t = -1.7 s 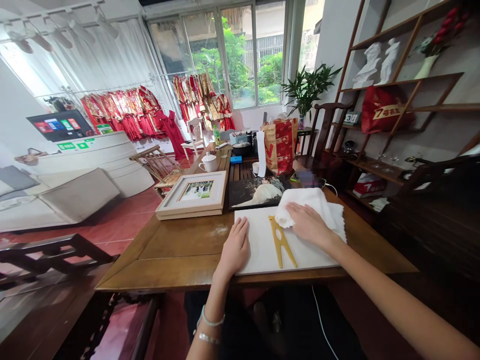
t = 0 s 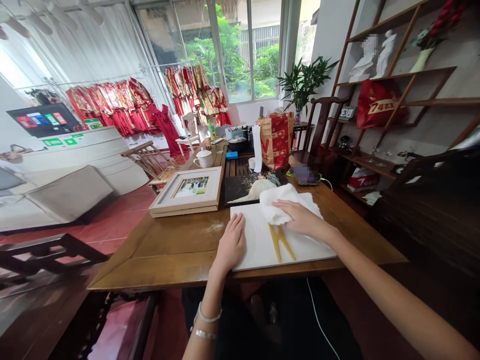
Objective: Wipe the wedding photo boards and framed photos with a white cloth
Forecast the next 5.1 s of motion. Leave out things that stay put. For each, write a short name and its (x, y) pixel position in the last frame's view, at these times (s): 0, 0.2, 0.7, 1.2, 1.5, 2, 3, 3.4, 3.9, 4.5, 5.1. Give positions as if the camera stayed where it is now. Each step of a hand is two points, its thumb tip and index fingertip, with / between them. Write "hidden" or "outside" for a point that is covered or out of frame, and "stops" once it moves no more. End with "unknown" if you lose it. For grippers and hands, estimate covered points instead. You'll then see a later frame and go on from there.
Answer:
white cloth: (287, 205) (274, 209) (278, 234) (252, 202) (268, 223) (287, 216) (298, 208) (311, 229) (314, 211) (328, 245) (301, 201)
right hand: (286, 222)/(268, 208) (269, 231)/(252, 216) (282, 265)/(254, 238) (253, 219)/(238, 215) (274, 251)/(252, 232) (293, 235)/(272, 217) (307, 227)/(284, 207) (323, 256)/(285, 228) (327, 233)/(295, 212) (350, 278)/(300, 244) (303, 220)/(279, 203)

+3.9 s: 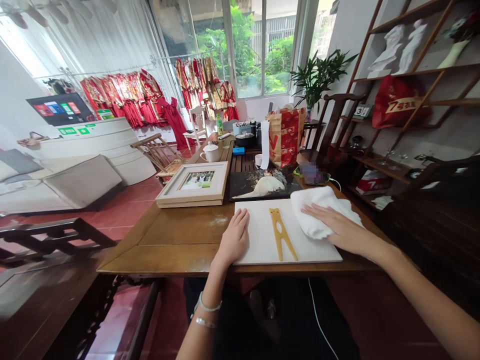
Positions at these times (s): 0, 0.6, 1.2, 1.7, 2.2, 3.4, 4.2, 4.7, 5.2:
white cloth: (321, 211) (334, 246) (308, 201) (327, 251) (300, 198) (281, 220) (286, 200) (293, 261) (272, 202)
right hand: (333, 234)/(300, 211) (355, 282)/(304, 244) (309, 220)/(285, 201) (350, 280)/(303, 248) (294, 214)/(276, 197) (288, 250)/(257, 226) (278, 217)/(264, 200) (315, 296)/(264, 265) (267, 216)/(251, 204)

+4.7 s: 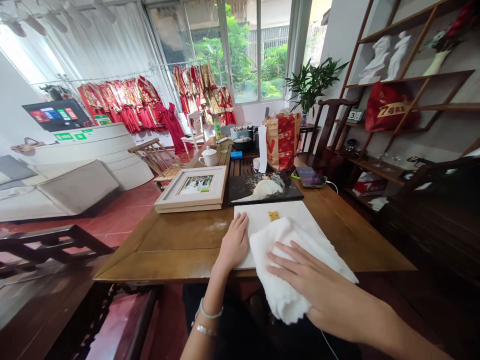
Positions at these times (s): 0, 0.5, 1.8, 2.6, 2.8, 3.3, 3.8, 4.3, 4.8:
white cloth: (294, 264) (272, 205) (301, 212) (315, 242) (312, 212) (312, 227) (312, 222) (312, 230) (314, 220)
right hand: (316, 299)/(265, 269) (267, 220)/(251, 208) (304, 232)/(286, 214) (341, 272)/(299, 243) (319, 233)/(295, 212) (322, 252)/(290, 226) (321, 242)/(293, 222) (324, 257)/(286, 227) (324, 242)/(295, 216)

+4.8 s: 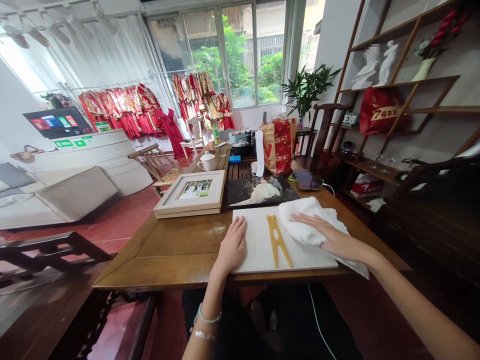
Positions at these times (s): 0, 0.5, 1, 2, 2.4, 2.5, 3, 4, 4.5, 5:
white cloth: (311, 222) (311, 233) (311, 229) (303, 220) (283, 222) (289, 249) (286, 224) (284, 224) (278, 224) (272, 224)
right hand: (320, 244)/(292, 218) (318, 260)/(283, 231) (319, 253)/(286, 227) (307, 241)/(279, 218) (286, 251)/(259, 226) (301, 277)/(260, 246) (292, 245)/(267, 220) (287, 248)/(260, 226) unknown

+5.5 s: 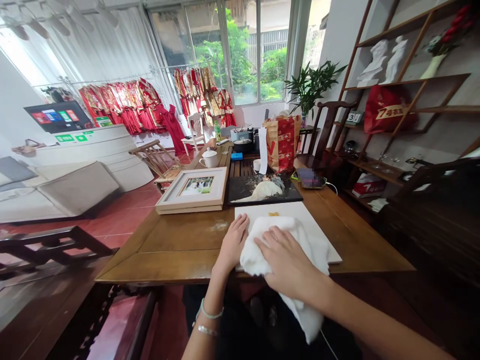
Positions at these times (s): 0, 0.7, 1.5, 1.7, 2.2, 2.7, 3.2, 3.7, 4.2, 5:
white cloth: (288, 258) (291, 257) (277, 221) (294, 255) (308, 212) (311, 225) (320, 221) (310, 227) (314, 215) (338, 266)
right hand: (268, 268)/(255, 245) (315, 285)/(264, 264) (285, 247)/(255, 228) (322, 289)/(272, 261) (313, 230)/(291, 211) (325, 251)/(289, 225) (329, 242)/(299, 220) (320, 255)/(285, 227) (323, 236)/(295, 216) (365, 293)/(317, 265)

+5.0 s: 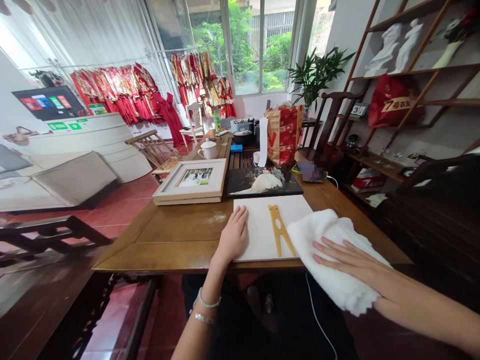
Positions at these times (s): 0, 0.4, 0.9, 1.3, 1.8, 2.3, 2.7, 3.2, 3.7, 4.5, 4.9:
white cloth: (336, 258) (303, 198) (320, 239) (302, 202) (299, 250) (296, 201) (285, 223) (295, 218) (279, 211) (265, 200) (277, 200)
right hand: (361, 285)/(315, 256) (306, 215)/(285, 198) (334, 262)/(299, 239) (305, 221)/(284, 203) (325, 284)/(273, 255) (294, 217)/(275, 200) (293, 253)/(260, 229) (305, 237)/(281, 217) (283, 240)/(257, 218) (257, 210)/(245, 205) (270, 212)/(263, 211)

